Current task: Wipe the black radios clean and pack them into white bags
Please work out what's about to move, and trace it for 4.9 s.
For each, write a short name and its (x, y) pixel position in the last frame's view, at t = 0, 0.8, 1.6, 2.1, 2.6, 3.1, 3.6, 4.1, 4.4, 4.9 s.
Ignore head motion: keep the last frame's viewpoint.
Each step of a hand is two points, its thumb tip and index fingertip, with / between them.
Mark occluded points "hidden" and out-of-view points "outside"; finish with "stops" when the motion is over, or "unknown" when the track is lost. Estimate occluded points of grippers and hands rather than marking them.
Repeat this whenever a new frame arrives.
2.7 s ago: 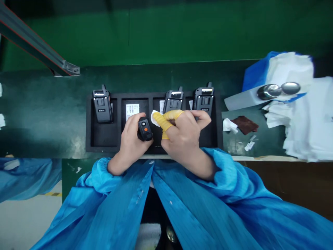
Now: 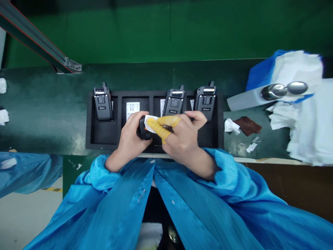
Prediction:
small white wiping cloth: (150, 123) (148, 120) (147, 121) (152, 128) (146, 123) (151, 132) (151, 122) (150, 122) (152, 128) (144, 122)
left hand: (147, 134)/(149, 116) (148, 133)/(149, 116) (147, 133)/(149, 115) (147, 134)/(151, 117) (147, 135)/(150, 119) (147, 138)/(155, 120) (146, 135)/(150, 118) stops
right hand: (162, 127)/(149, 128) (160, 125)/(152, 129) (160, 125)/(147, 126) (165, 130)/(150, 130) (157, 128)/(141, 131) (164, 132)/(147, 136) (162, 126)/(148, 128) (156, 132)/(153, 140) (163, 134)/(153, 138) (154, 129)/(140, 131)

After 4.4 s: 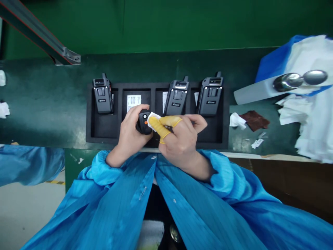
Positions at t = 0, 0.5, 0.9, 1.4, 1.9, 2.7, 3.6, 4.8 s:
black radio: (144, 122) (144, 123) (145, 123) (144, 124) (144, 123) (145, 122) (143, 121) (134, 97)
black radio: (104, 97) (104, 97) (104, 97) (104, 97) (104, 97) (104, 97) (104, 97) (99, 90)
small white wiping cloth: (153, 120) (145, 114) (153, 121) (146, 116) (152, 126) (156, 113) (153, 125) (168, 125)
left hand: (148, 127)/(150, 110) (148, 128)/(150, 111) (147, 128)/(152, 110) (147, 128)/(151, 110) (145, 130)/(151, 110) (146, 128)/(151, 109) (146, 128)/(147, 109) (116, 89)/(97, 75)
right hand: (164, 127)/(155, 131) (156, 121)/(141, 123) (163, 120)/(147, 121) (157, 121)/(141, 125) (157, 124)/(146, 129) (165, 115)/(150, 113) (165, 132)/(155, 135) (178, 132)/(167, 130)

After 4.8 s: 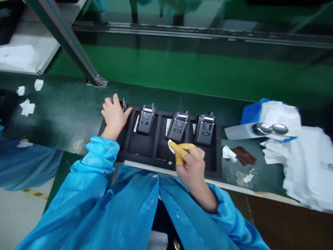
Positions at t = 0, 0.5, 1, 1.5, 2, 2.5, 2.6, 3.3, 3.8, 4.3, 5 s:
black radio: (121, 108) (117, 118) (115, 136) (115, 134) (116, 136) (120, 134) (120, 134) (119, 135) (117, 133) (118, 137) (117, 115)
small white wiping cloth: (171, 146) (159, 137) (118, 128) (124, 131) (117, 131) (128, 131) (129, 128) (124, 131) (129, 130) (118, 128) (154, 143)
left hand: (132, 110)/(120, 96) (122, 124)/(116, 108) (121, 141)/(120, 124) (122, 139)/(121, 124) (122, 141)/(123, 125) (124, 139)/(125, 123) (124, 139)/(125, 123) (124, 139)/(122, 123) (123, 138)/(121, 123) (124, 140)/(123, 124) (124, 112)/(114, 104)
right hand: (179, 153)/(170, 150) (167, 142)/(158, 139) (128, 131)/(119, 132) (133, 131)/(119, 131) (126, 134)/(116, 138) (138, 132)/(123, 132) (138, 131)/(124, 131) (130, 138)/(128, 146) (140, 135)/(129, 134) (125, 132)/(121, 137) (164, 146)/(153, 147)

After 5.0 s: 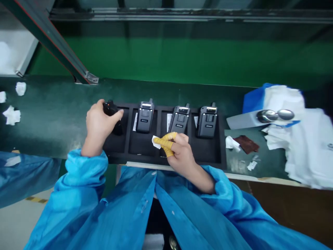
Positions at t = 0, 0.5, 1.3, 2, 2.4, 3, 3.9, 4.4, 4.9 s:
black radio: (113, 115) (121, 106) (119, 112) stops
small white wiping cloth: (156, 142) (267, 122) (220, 109) (208, 109) (216, 108) (213, 105) (205, 126) (205, 124) (214, 127)
left hand: (120, 112)/(109, 104) (145, 109)/(133, 92) (210, 155)/(213, 140) (209, 153)/(214, 140) (209, 153)/(214, 140) (210, 153)/(212, 140) (208, 152)/(213, 142) (206, 152)/(211, 142) (205, 151)/(209, 142)
right hand: (167, 144)/(156, 146) (264, 135)/(255, 123) (229, 112)/(217, 114) (217, 113)/(208, 120) (224, 113)/(212, 117) (219, 109)/(208, 115) (214, 130)/(207, 135) (212, 129)/(204, 132) (220, 133)/(209, 135)

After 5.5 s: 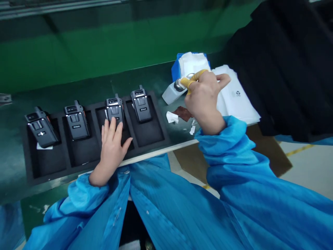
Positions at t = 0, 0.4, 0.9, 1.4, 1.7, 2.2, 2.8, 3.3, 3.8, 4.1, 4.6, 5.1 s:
small white wiping cloth: (181, 83) (147, 89) (112, 104) (111, 105) (121, 102) (112, 101) (120, 102) (119, 102) (110, 101) (126, 102) (120, 119) (121, 119)
left hand: (128, 137)/(125, 120) (118, 134)/(117, 123) (120, 139)/(124, 130) (121, 138)/(124, 129) (121, 139)/(124, 128) (121, 138)/(124, 129) (122, 138)/(124, 129) (122, 139)/(124, 129) (122, 139)/(124, 130) (122, 139)/(124, 129) (124, 140)/(127, 132) (125, 142)/(127, 133)
right hand: (192, 84)/(185, 89) (155, 94)/(149, 94) (118, 103)/(119, 111) (114, 104)/(118, 111) (127, 102)/(128, 108) (118, 101)/(117, 108) (126, 102)/(127, 108) (125, 101)/(125, 108) (116, 101)/(117, 108) (132, 104)/(130, 109) (125, 122)/(127, 128) (123, 122)/(126, 128)

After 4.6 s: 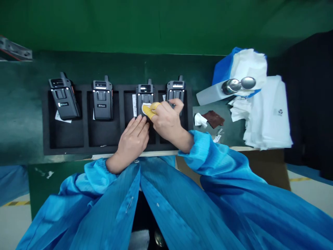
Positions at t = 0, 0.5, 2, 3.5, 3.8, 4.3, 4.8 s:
small white wiping cloth: (146, 108) (147, 109) (149, 113) (151, 112) (224, 84) (230, 83) (101, 88)
left hand: (147, 132)/(152, 124) (147, 134)/(151, 125) (146, 136)/(149, 126) (144, 137)/(149, 129) (144, 138)/(150, 129) (114, 136)/(118, 128) (108, 132)/(110, 122)
right hand: (152, 113)/(150, 120) (151, 112)/(149, 119) (156, 119)/(152, 125) (160, 117)/(153, 121) (225, 99)/(218, 90) (226, 83)/(221, 84) (105, 88)/(106, 94)

